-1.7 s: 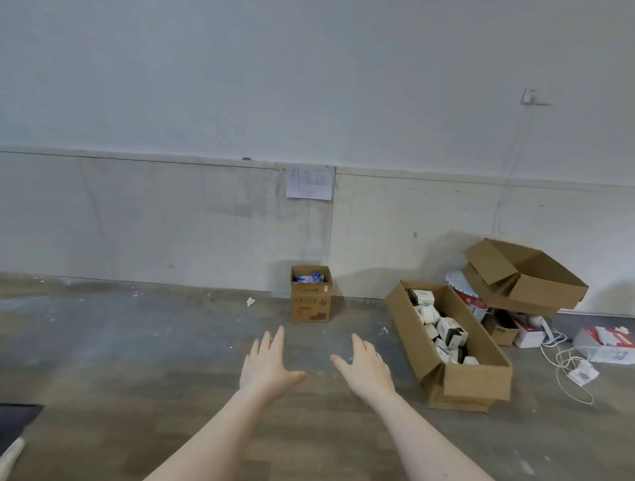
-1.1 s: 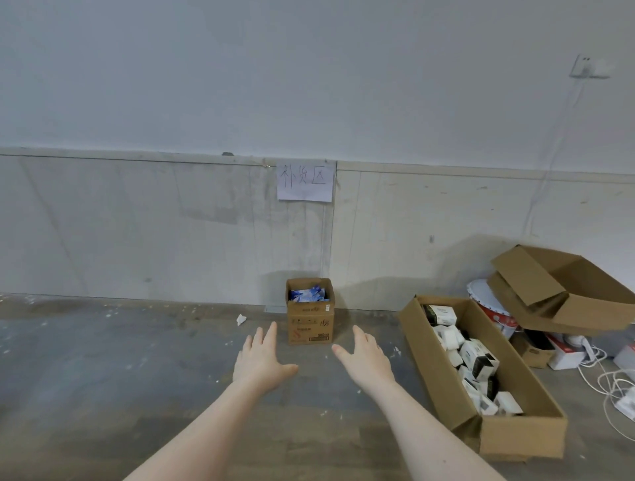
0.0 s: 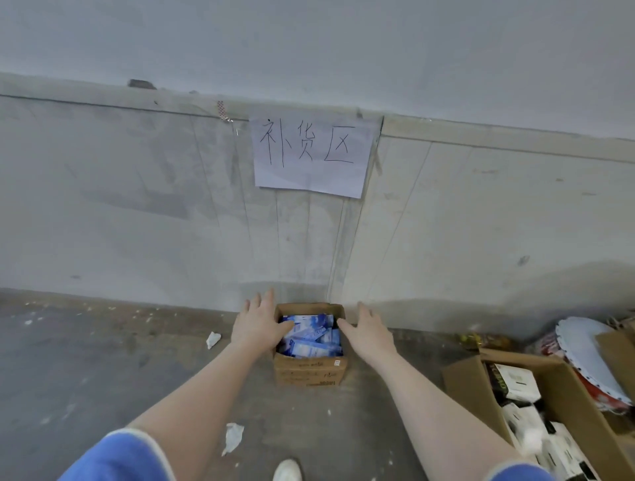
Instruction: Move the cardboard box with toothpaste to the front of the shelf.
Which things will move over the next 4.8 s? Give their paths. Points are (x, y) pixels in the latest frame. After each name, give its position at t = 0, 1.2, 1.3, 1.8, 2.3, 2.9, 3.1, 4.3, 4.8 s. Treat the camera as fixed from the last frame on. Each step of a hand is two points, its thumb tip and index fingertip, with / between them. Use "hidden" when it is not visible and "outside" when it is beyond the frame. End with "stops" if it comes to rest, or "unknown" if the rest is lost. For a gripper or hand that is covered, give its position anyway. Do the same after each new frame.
open brown cardboard box: (311, 344) (311, 344) (311, 344) (313, 348) (282, 309) (203, 283) (176, 293) outside outside
left hand: (292, 317)/(267, 284) (286, 313)/(271, 301) (285, 321)/(271, 309) (277, 326)/(275, 331) (233, 294)/(232, 301) (112, 297)/(113, 304) (67, 313)/(70, 322) outside outside
right hand: (340, 315)/(361, 300) (331, 313)/(344, 305) (333, 319)/(347, 312) (344, 331)/(347, 323) (327, 277)/(325, 268) (253, 220)/(247, 213) (214, 222)/(209, 218) outside outside

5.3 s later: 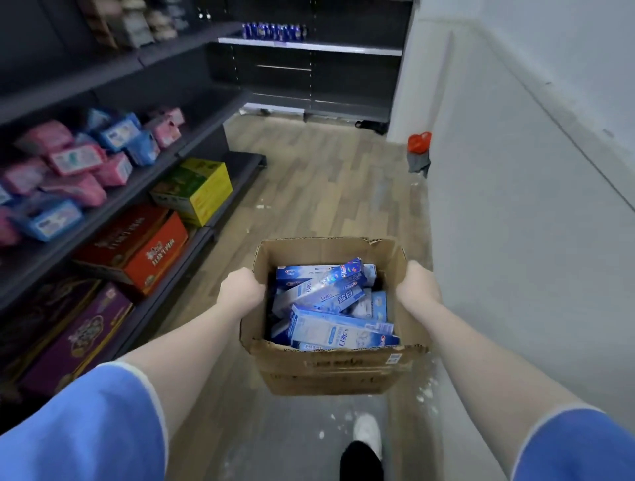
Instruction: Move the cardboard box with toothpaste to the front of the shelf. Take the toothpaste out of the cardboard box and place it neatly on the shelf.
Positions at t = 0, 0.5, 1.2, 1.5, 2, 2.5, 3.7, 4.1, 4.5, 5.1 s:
open brown cardboard box: (331, 313) (308, 215) (234, 186) (210, 184) (200, 209) (200, 240) (193, 259) stops
blue and white Crest toothpaste carton: (319, 288) (319, 288) (319, 288) (319, 288) (319, 288) (319, 288) (319, 288) (319, 288) (182, 257) (192, 257)
blue and white Crest toothpaste carton: (343, 333) (343, 333) (343, 333) (343, 333) (343, 333) (343, 333) (343, 333) (343, 333) (343, 333) (200, 252)
left hand: (260, 283)/(250, 284) (253, 215)/(248, 222) (189, 196)/(189, 198) (172, 198)/(173, 201) (171, 226)/(174, 226) (176, 259)/(180, 263) (177, 259)/(165, 260) (200, 262)/(192, 274) (195, 261)/(183, 271) (190, 259)/(192, 262)
right hand: (413, 284)/(408, 276) (351, 179)/(347, 177) (261, 154)/(258, 154) (234, 152)/(229, 152) (211, 182)/(207, 180) (208, 213)/(204, 212) (200, 238)/(185, 240) (185, 246)/(175, 241) (186, 248)/(183, 246) (207, 244)/(198, 249)

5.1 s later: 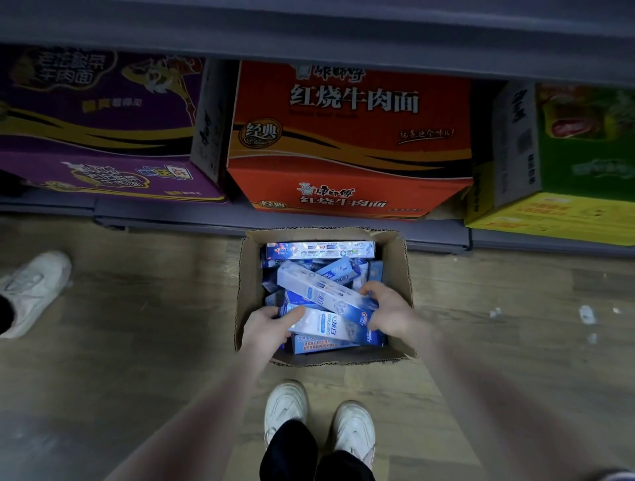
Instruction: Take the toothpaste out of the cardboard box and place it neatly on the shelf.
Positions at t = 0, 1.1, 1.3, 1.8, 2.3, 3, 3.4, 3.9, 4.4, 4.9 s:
blue and white Crest toothpaste carton: (326, 293) (307, 272) (310, 262) hidden hidden hidden hidden hidden hidden hidden
blue and white Crest toothpaste carton: (332, 325) (296, 295) (298, 286) (273, 189) outside hidden hidden hidden hidden hidden
left hand: (305, 307)/(297, 316) (281, 254)/(292, 258) (280, 247)/(292, 247) unknown
right hand: (374, 322)/(357, 296) (358, 331)/(327, 290) (370, 327)/(338, 284) (536, 283)/(410, 124) unknown

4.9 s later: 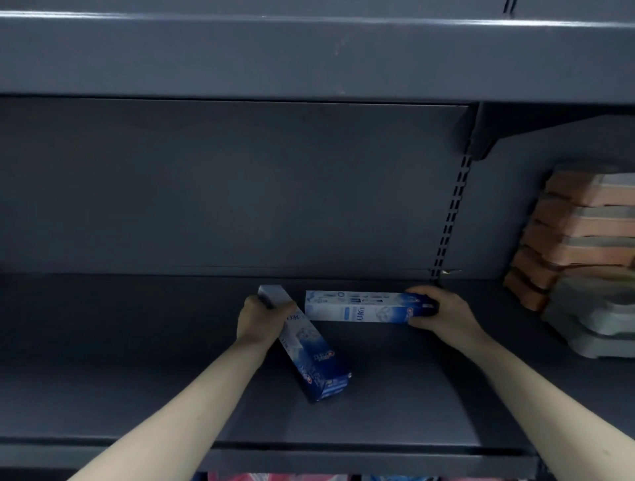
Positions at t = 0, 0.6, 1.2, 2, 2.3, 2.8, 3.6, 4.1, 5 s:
blue and white Crest toothpaste carton: (369, 306) (363, 305) (365, 312) (378, 289) (411, 270) (334, 300) (343, 282) (353, 273) (336, 271)
blue and white Crest toothpaste carton: (305, 342) (287, 336) (285, 337) (284, 337) (283, 337) (283, 337) (282, 333) (288, 325) (315, 301)
left hand: (294, 302)/(273, 304) (267, 296)/(255, 271) (269, 297)/(269, 283) (267, 297)/(266, 284) (266, 298)/(266, 286) (267, 299)/(264, 284) (266, 296)/(261, 281) (269, 292)/(258, 275) (292, 284)/(257, 278)
right hand: (410, 323)/(405, 293) (407, 321)/(402, 299) (405, 330)/(399, 297) (433, 270)/(432, 251) (436, 225)/(455, 205) (349, 308)/(345, 287) (370, 289)/(379, 271) (380, 281)/(387, 263) (366, 268)/(360, 280)

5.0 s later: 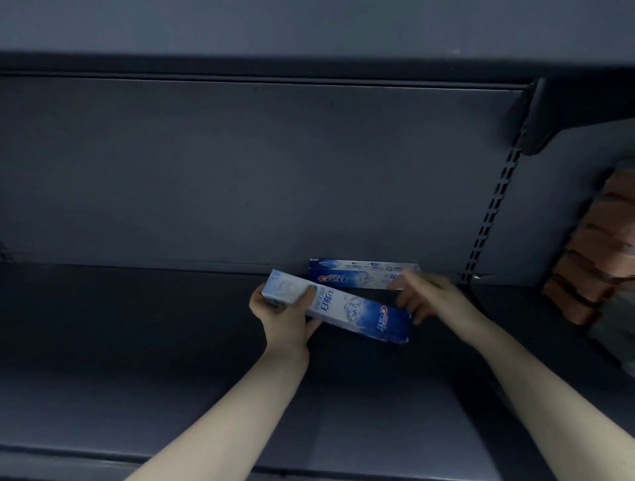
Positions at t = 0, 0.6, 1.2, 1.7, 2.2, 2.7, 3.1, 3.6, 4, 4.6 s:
blue and white Crest toothpaste carton: (337, 307) (376, 321) (382, 303) (388, 282) (370, 290) (360, 328) (361, 329) (366, 321) (366, 323) (369, 308)
left hand: (313, 289)/(276, 281) (328, 329)/(323, 307) (335, 327)/(322, 311) (384, 342)/(374, 320) (326, 257)/(320, 225) (306, 333)/(308, 300) (306, 333)/(306, 306) (302, 335)/(300, 293) (303, 336)/(306, 309) (308, 318)/(313, 293)
right hand: (396, 274)/(388, 286) (426, 335)/(423, 303) (436, 304)/(435, 269) (371, 338)/(365, 300) (386, 338)/(369, 296) (409, 341)/(400, 311) (419, 345)/(415, 321) (427, 342)/(424, 301) (424, 339)/(420, 318) (422, 323)/(423, 296)

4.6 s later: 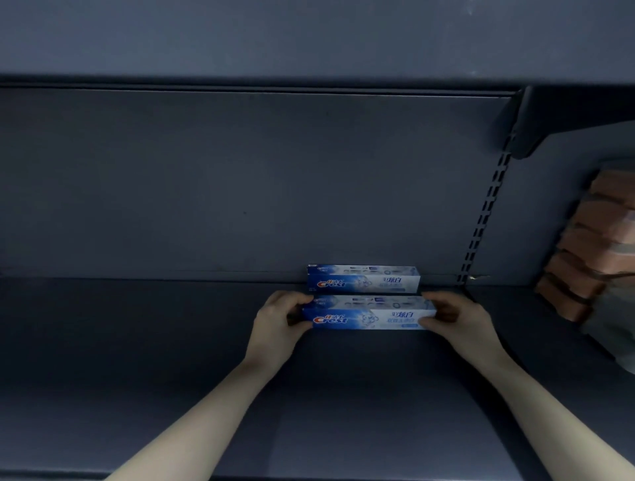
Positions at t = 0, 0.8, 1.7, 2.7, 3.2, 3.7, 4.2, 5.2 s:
blue and white Crest toothpaste carton: (369, 312) (367, 293) (364, 290) (363, 297) (363, 297) hidden hidden hidden
left hand: (309, 325)/(313, 299) (313, 302)/(314, 276) (311, 300)/(308, 273) (254, 469)/(230, 396) outside outside outside outside
right hand: (422, 325)/(421, 298) (417, 301)/(415, 284) (413, 297)/(416, 278) (344, 459)/(366, 415) outside outside outside outside

